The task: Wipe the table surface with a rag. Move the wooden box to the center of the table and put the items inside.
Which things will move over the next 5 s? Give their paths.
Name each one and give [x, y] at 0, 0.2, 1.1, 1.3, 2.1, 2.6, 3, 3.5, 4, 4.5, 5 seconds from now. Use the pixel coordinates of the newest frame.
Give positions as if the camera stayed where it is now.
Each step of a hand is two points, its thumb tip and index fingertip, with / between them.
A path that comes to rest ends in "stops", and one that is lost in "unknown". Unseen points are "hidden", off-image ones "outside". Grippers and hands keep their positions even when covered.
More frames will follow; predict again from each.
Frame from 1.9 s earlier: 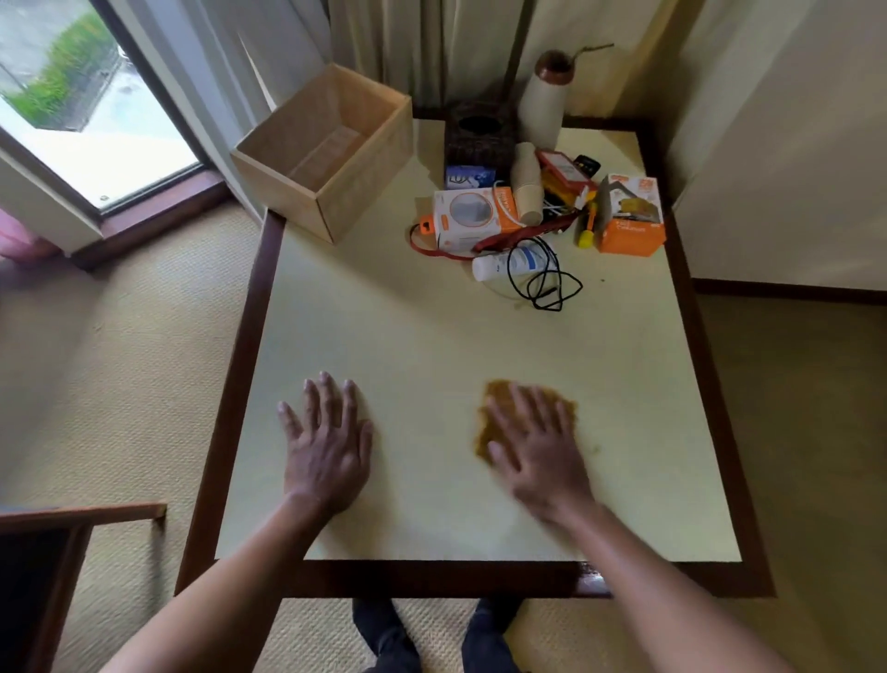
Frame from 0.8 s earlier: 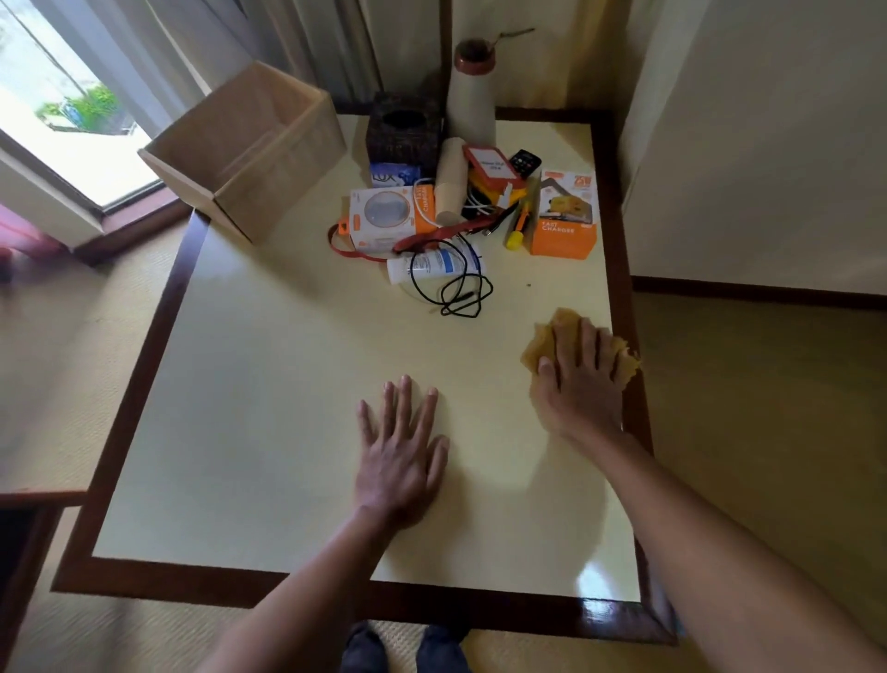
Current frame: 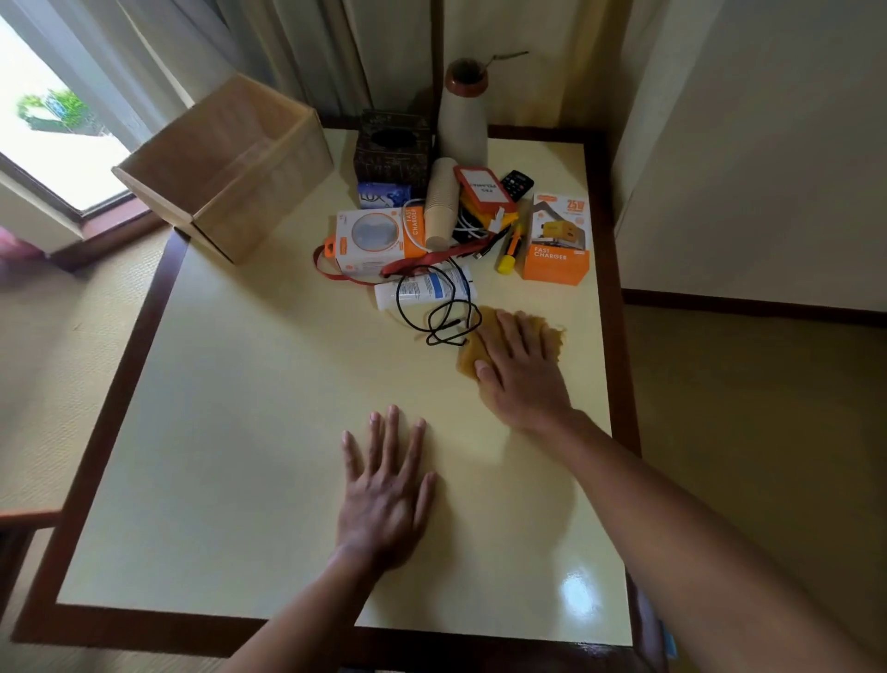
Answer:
yellow rag: [509, 346] [562, 356] [561, 591] [592, 517] [583, 558] [591, 552] stops
wooden box: [224, 167] [224, 167] [224, 167] [224, 167] [224, 167] [224, 167] [224, 167] [206, 154] [192, 273] [384, 448] [389, 448]
left hand: [430, 474]/[416, 421] [428, 474]/[415, 422] [428, 474]/[415, 423] [428, 472]/[414, 422] [429, 468]/[420, 427] [238, 358]/[251, 351] [139, 180]/[140, 191] [152, 189]/[142, 197] [47, 308]/[76, 301] [264, 435]/[271, 405] [332, 312]/[320, 266]
right hand: [483, 362]/[483, 325] [537, 368]/[545, 331] [532, 634]/[546, 573] [567, 548]/[583, 499] [548, 586]/[556, 532] [352, 376]/[350, 362] [225, 167]/[230, 195] [223, 176]/[225, 197] [291, 229]/[332, 214] [480, 461]/[482, 458] [511, 308]/[550, 295]

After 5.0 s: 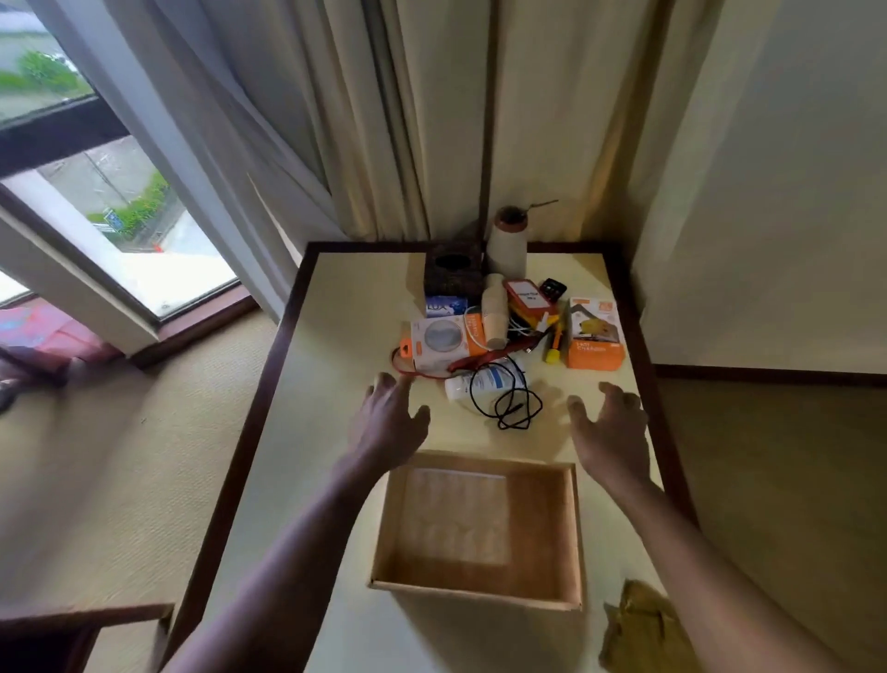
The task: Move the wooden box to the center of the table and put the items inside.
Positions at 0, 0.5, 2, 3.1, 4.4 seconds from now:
orange and white charger box: [446, 341] [446, 341] [426, 529] [441, 521] [437, 511]
orange and white charger box: [593, 333] [593, 333] [507, 506] [499, 513] [498, 516]
left hand: [427, 407]/[414, 369] [463, 359]/[454, 313] [459, 501]/[446, 483] [451, 544]/[462, 484] [395, 475]/[386, 481]
right hand: [574, 398]/[602, 386] [562, 336]/[612, 323] [484, 538]/[510, 502] [488, 551]/[507, 505] [503, 506]/[508, 502]

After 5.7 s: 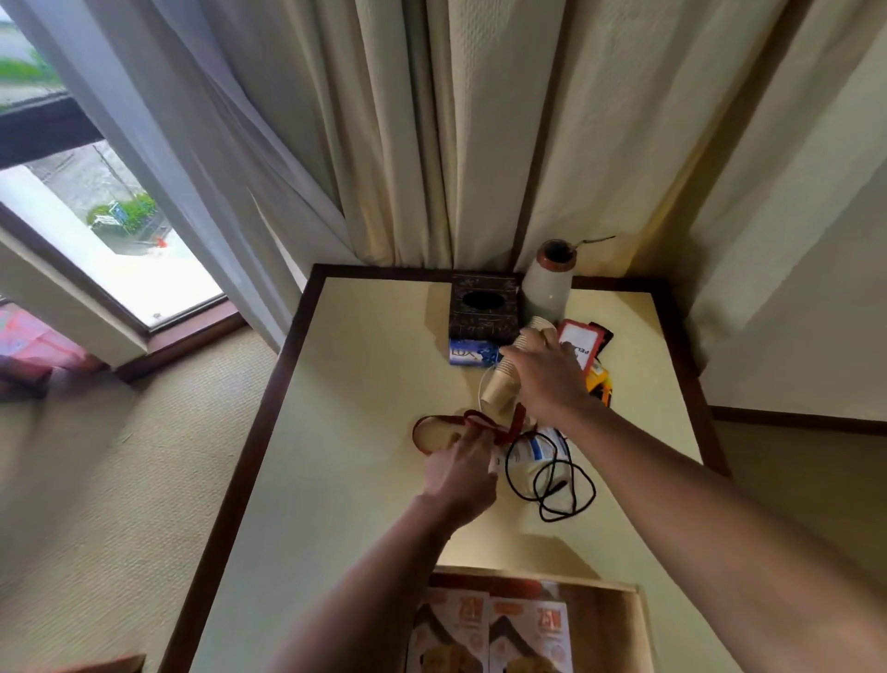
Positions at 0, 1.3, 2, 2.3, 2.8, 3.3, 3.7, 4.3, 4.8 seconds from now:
white and blue tube: [529, 450] [456, 632] [485, 610] [486, 606] [477, 600] stops
stack of paper cups: [510, 375] outside outside outside outside stops
red badge holder with lanyard: [578, 344] [578, 344] [578, 344] [578, 344] [578, 344] [578, 344] [575, 355] [557, 347] [438, 374]
black remote control: [600, 336] [600, 336] [600, 336] [600, 336] [600, 336] [600, 336] [601, 333] [603, 338] [621, 436]
left hand: [490, 471]/[492, 430] [391, 640]/[396, 610] [442, 638]/[452, 588] [448, 642]/[456, 586] [474, 481]/[489, 469] [541, 371]/[542, 382] [579, 374]/[558, 354] [559, 366]/[544, 341] [450, 408]/[453, 393]
right hand: [523, 387]/[504, 344] outside/[528, 659] outside/[521, 646] outside/[508, 635] [574, 525]/[567, 506] [606, 362]/[610, 360] [601, 337]/[611, 332] [607, 337]/[628, 314] [655, 419]/[670, 386]

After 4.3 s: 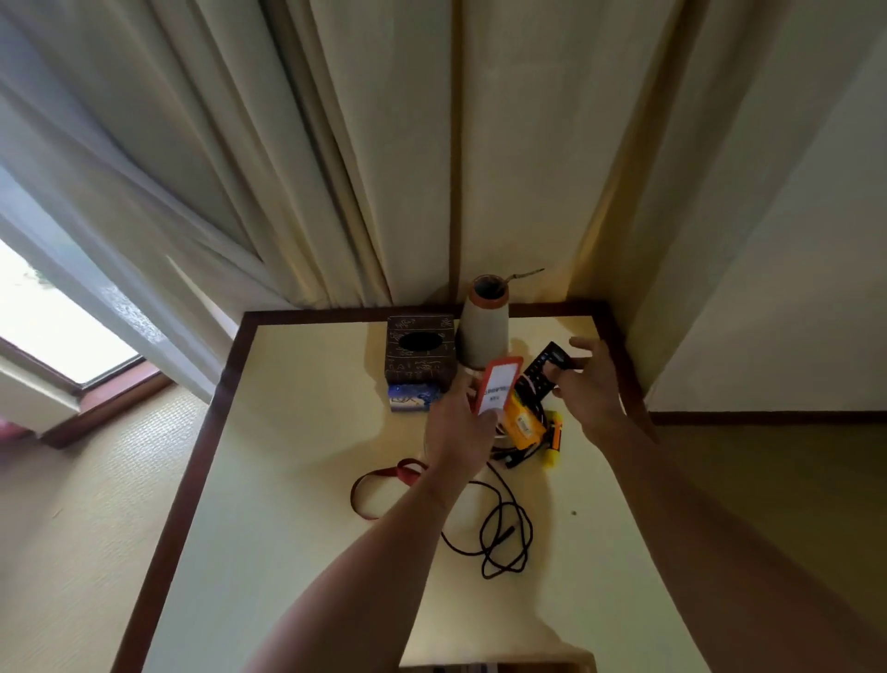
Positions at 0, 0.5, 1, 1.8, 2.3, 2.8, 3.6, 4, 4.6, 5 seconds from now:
red badge holder with lanyard: [496, 389] [335, 464] [305, 672] outside outside outside outside outside outside outside
black remote control: [542, 375] [527, 505] outside outside stops
left hand: [500, 409]/[483, 383] [354, 502]/[355, 485] outside outside outside outside outside outside outside outside
right hand: [548, 372]/[567, 345] [579, 496]/[588, 462] outside outside outside outside outside outside outside outside

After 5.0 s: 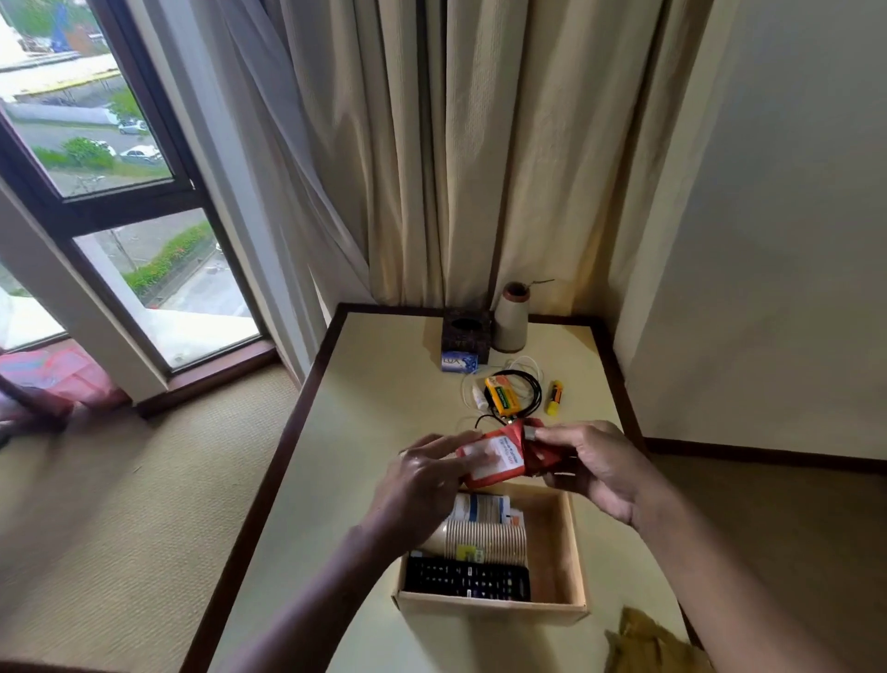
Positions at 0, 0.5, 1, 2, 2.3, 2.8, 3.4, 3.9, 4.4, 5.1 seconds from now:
red badge holder with lanyard: [502, 454] [551, 513] [522, 506] [521, 516] [521, 516] [521, 516] [521, 516] [521, 516] [521, 516] [529, 522]
blue Lux soap bar: [459, 362] [459, 362] [459, 362] [459, 362] [459, 362] [459, 362] [460, 345] [554, 507] [551, 582] [547, 580]
yellow soap packet: [500, 394] [500, 394] [500, 394] [500, 394] [511, 394] [485, 390] [433, 387] [445, 477] [445, 493] [451, 497]
left hand: [464, 466]/[494, 447] [438, 481]/[430, 463] [438, 481]/[432, 468] [496, 392]/[490, 390] [511, 391]/[496, 382] [493, 403]/[478, 387] [438, 387]/[436, 383] [451, 479]/[453, 470] [451, 494]/[451, 479] [456, 498]/[449, 476]
right hand: [533, 436]/[528, 441] [554, 512]/[557, 524] [509, 512]/[521, 520] [550, 399]/[546, 409] [532, 381]/[528, 386] [485, 355]/[481, 354] [467, 356]/[473, 345] [556, 511]/[546, 486] [549, 553]/[535, 539] [547, 525]/[517, 496]

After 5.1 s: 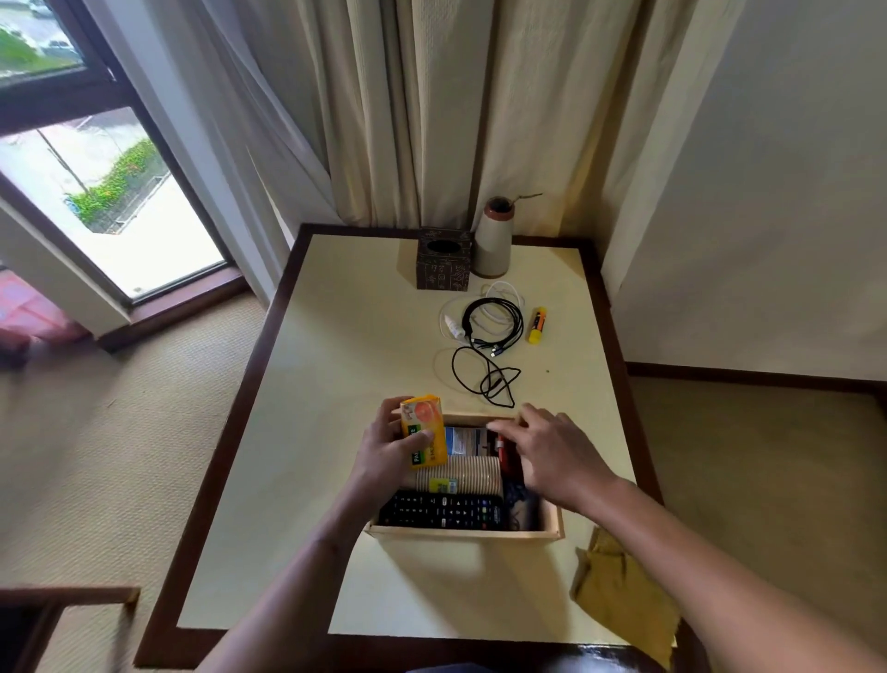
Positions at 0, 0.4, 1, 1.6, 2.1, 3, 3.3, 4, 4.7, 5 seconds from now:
red badge holder with lanyard: [504, 452] [514, 435] [525, 456] [523, 453] [532, 447] [537, 453] [527, 440] stops
yellow soap packet: [423, 432] [518, 476] [527, 506] stops
yellow glue stick: [536, 325] [536, 325] [536, 325] [536, 325] [536, 325] [536, 325] [536, 325] [538, 325] [531, 415] [523, 460]
small white bottle: [452, 325] [452, 325] [452, 325] [452, 325] [452, 325] [452, 325] [452, 325] [465, 342] [483, 367] [514, 439]
left hand: [429, 432]/[422, 410] [521, 478]/[515, 455] [528, 489]/[529, 469] [530, 487]/[520, 484] [520, 490]/[517, 490] [514, 494]/[520, 499] [503, 404]/[520, 409] [457, 322]/[447, 316] [483, 369]/[482, 353] [505, 441]/[509, 434]
right hand: [523, 456]/[493, 428] [524, 446]/[510, 443] [531, 440]/[508, 440] [516, 442]/[516, 446] [531, 442]/[539, 429] [535, 445]/[554, 449] [561, 405]/[564, 412] [536, 322]/[543, 330] [539, 408]/[538, 394] [528, 457]/[521, 431]

